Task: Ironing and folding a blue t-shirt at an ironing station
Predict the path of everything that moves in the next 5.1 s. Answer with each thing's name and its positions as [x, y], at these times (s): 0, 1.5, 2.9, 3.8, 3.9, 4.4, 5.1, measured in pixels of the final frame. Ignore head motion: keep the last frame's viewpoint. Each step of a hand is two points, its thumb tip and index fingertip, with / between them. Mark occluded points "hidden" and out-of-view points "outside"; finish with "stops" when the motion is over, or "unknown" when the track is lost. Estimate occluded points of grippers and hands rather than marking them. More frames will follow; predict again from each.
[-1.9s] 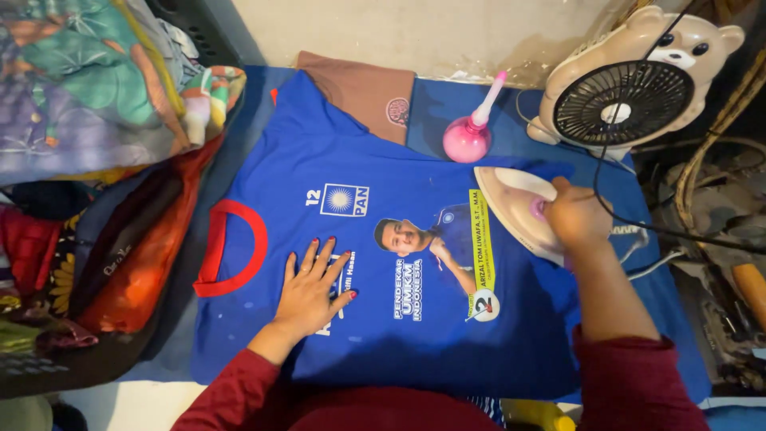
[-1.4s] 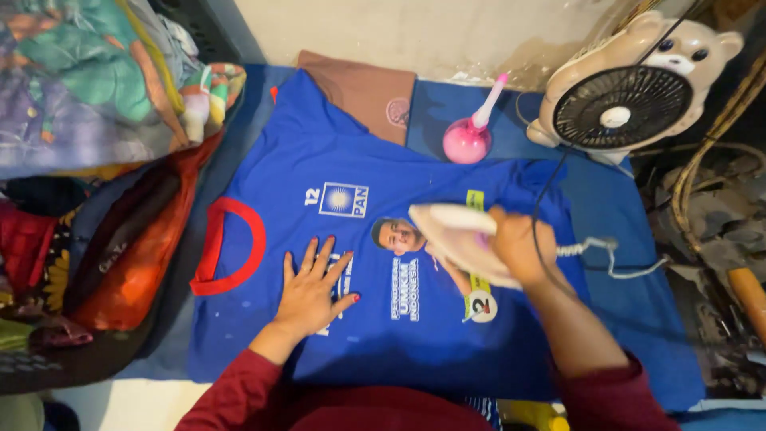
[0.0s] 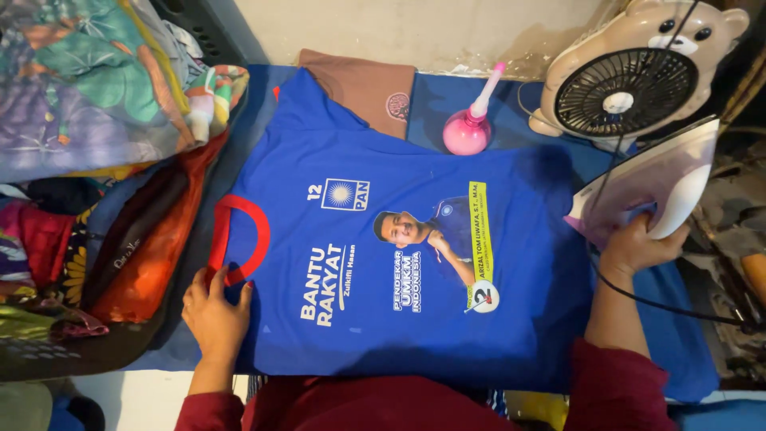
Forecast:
blue printed t-shirt with red trim: [397, 251] [372, 257] [369, 261] [363, 264] [361, 265] [357, 264] [363, 270]
white and purple clothes iron: [646, 186] [633, 134] [579, 171] [629, 248] [648, 250] [668, 198] [651, 208]
left hand: [248, 287]/[224, 266] [173, 300]/[174, 287] [221, 287]/[196, 268] [209, 281]/[200, 269] [210, 281]/[201, 269] [214, 285]/[185, 267] [236, 280]/[237, 270]
right hand: [648, 218]/[660, 221] [636, 156]/[650, 168] [569, 201]/[581, 194] [652, 242]/[655, 229] [677, 245]/[686, 235] [636, 228]/[665, 219] [613, 231]/[629, 226]

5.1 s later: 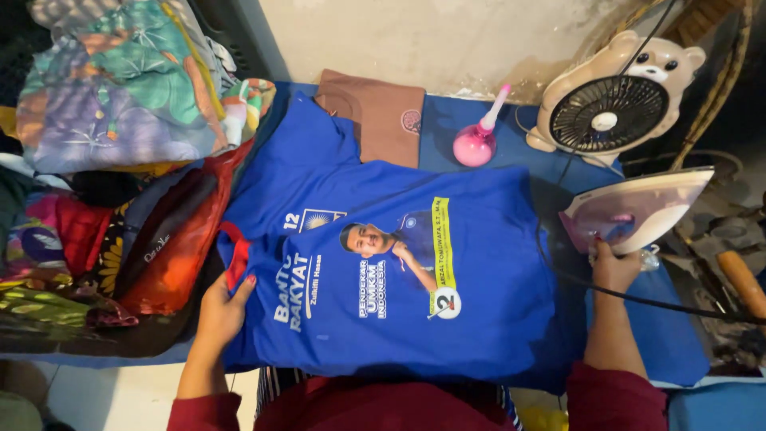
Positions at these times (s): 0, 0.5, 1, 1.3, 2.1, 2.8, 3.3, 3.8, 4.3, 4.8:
blue printed t-shirt with red trim: [383, 263] [383, 265] [387, 223] [389, 243] stops
white and purple clothes iron: [632, 213] [632, 215] [632, 215] [632, 215] [632, 215] [617, 270] [459, 292] [478, 268] [532, 281] [378, 283]
left hand: [252, 279]/[251, 271] [216, 222]/[219, 215] [285, 202]/[261, 193] [275, 278]/[225, 250] [334, 290]/[339, 264] [356, 308]/[351, 267] [355, 310]/[349, 266] [354, 310]/[347, 267] [353, 311]/[345, 265] [315, 307]/[299, 280]
right hand: [599, 238]/[612, 234] [540, 292]/[553, 282] [545, 239]/[573, 226] [539, 295]/[578, 282] [631, 264]/[692, 264] [649, 282]/[654, 262] [489, 301]/[476, 272] [493, 264]/[502, 240] [549, 275]/[555, 256] [390, 282]/[391, 259]

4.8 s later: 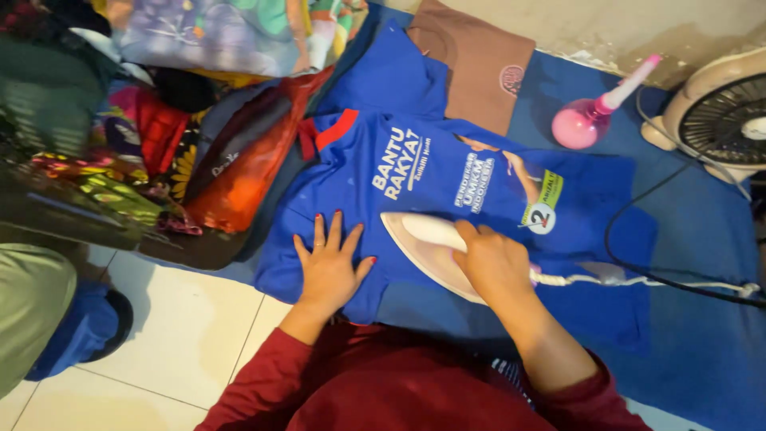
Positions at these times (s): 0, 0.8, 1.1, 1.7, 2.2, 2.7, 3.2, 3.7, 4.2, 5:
blue printed t-shirt with red trim: [455, 210] [455, 210] [455, 210] [455, 210] [455, 210] [455, 210] [455, 210] [455, 210] [482, 227] [469, 242]
white and purple clothes iron: [443, 253] [369, 209] [349, 222] [477, 281] [651, 299] [744, 265] outside outside stops
left hand: [371, 260]/[360, 228] [326, 222]/[301, 200] [303, 224]/[293, 195] [385, 247]/[383, 213] [391, 244]/[397, 210] [407, 252]/[407, 213] [406, 253]/[406, 214] [327, 212]/[318, 194] [400, 283]/[412, 253] [365, 148]/[336, 131]
right hand: [455, 254]/[461, 231] [394, 190]/[395, 183] [369, 202]/[368, 194] [505, 276]/[509, 259] [673, 298]/[677, 302] [738, 270]/outside [760, 254]/outside [708, 284]/[752, 286] [642, 327]/[652, 319] [610, 220]/[621, 200]

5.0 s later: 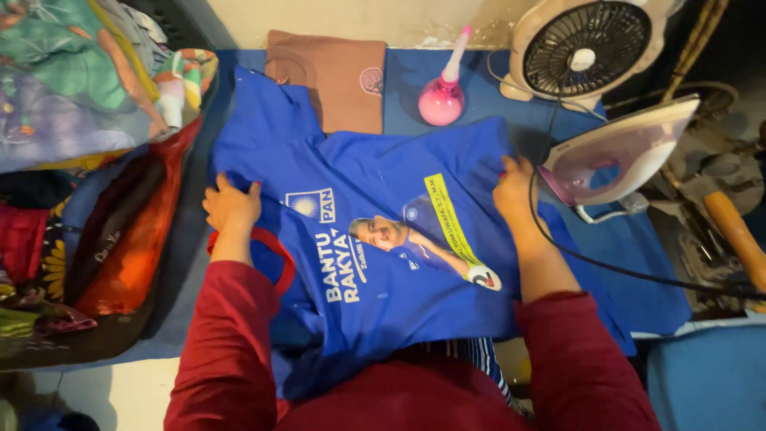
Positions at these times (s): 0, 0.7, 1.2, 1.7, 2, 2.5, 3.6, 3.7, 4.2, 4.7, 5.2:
blue printed t-shirt with red trim: [389, 239] [397, 244] [425, 251] [419, 247] [409, 260] [389, 171] [406, 180] [409, 143] [401, 204] [387, 226] [384, 228]
left hand: [257, 185]/[224, 178] [286, 201]/[282, 179] [237, 153]/[220, 120] [201, 142]/[190, 102] [197, 148]/[210, 121] [108, 127]/[119, 125] [272, 150]/[286, 142] [252, 138]/[265, 121] [225, 246]/[222, 212] [270, 280]/[280, 265] [293, 283]/[298, 280]
right hand: [503, 178]/[505, 157] [571, 218]/[581, 198] [690, 216]/[705, 206] [699, 222]/[679, 220] [630, 242]/[622, 219] [666, 209]/[664, 208] [542, 180]/[541, 169] [562, 168]/[564, 155] [613, 259]/[597, 237] [545, 296]/[527, 258] [536, 279]/[526, 278]

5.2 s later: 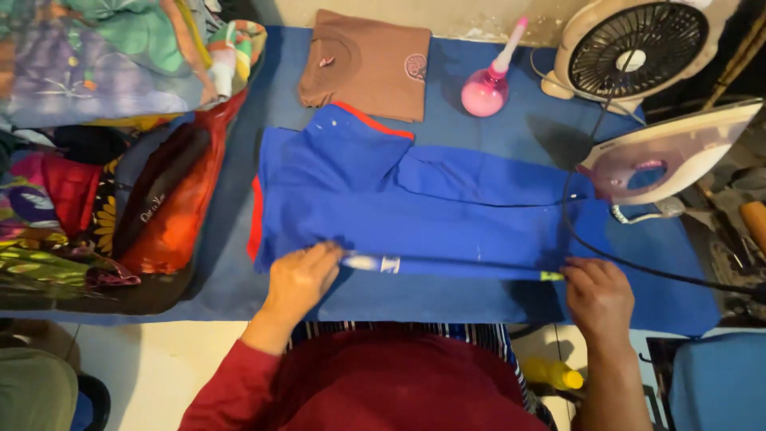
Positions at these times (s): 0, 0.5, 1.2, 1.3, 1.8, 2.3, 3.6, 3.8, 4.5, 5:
blue printed t-shirt with red trim: [425, 213] [427, 222] [431, 249] [429, 248] [428, 251] [432, 249] [434, 217] [435, 214] [442, 231] [436, 212]
left hand: [336, 259]/[341, 256] [326, 146]/[326, 139] [349, 221]/[339, 210] [360, 190]/[343, 193] [319, 200]/[312, 185] [318, 186]/[314, 170] [342, 129]/[322, 105] [316, 105]/[310, 101] [290, 166]/[276, 146] [278, 123]/[273, 119]
right hand: [570, 275]/[560, 273] [569, 208]/[548, 190] [523, 240]/[514, 226] [533, 215]/[519, 203] [525, 215]/[521, 215] [536, 218]/[537, 200] [539, 147]/[541, 142] [543, 154]/[549, 154] [517, 179]/[503, 161] [514, 160]/[514, 155]

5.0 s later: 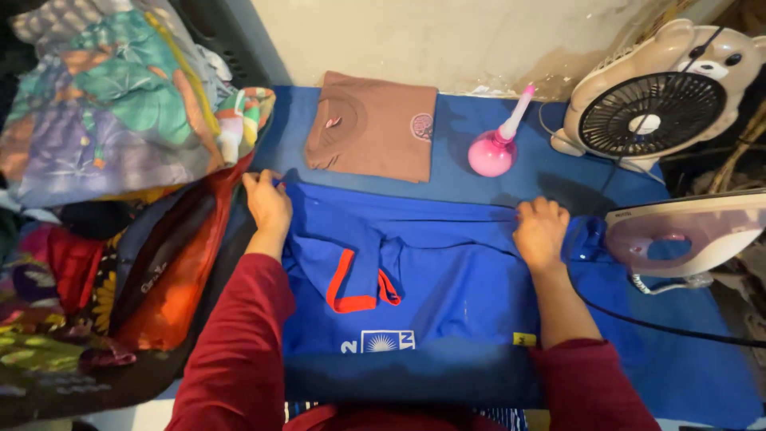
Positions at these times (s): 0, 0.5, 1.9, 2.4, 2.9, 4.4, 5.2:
left hand: [281, 184]/[276, 180] [343, 262]/[344, 229] [283, 266]/[272, 247] [373, 339]/[371, 337] [402, 347]/[407, 318] [304, 238]/[293, 203] [315, 309]/[313, 307]
right hand: [522, 219]/[522, 214] [501, 261]/[500, 235] [518, 289]/[522, 265] [536, 339]/[523, 318] [574, 316]/[560, 295] [381, 226]/[385, 211] [404, 323]/[405, 312]

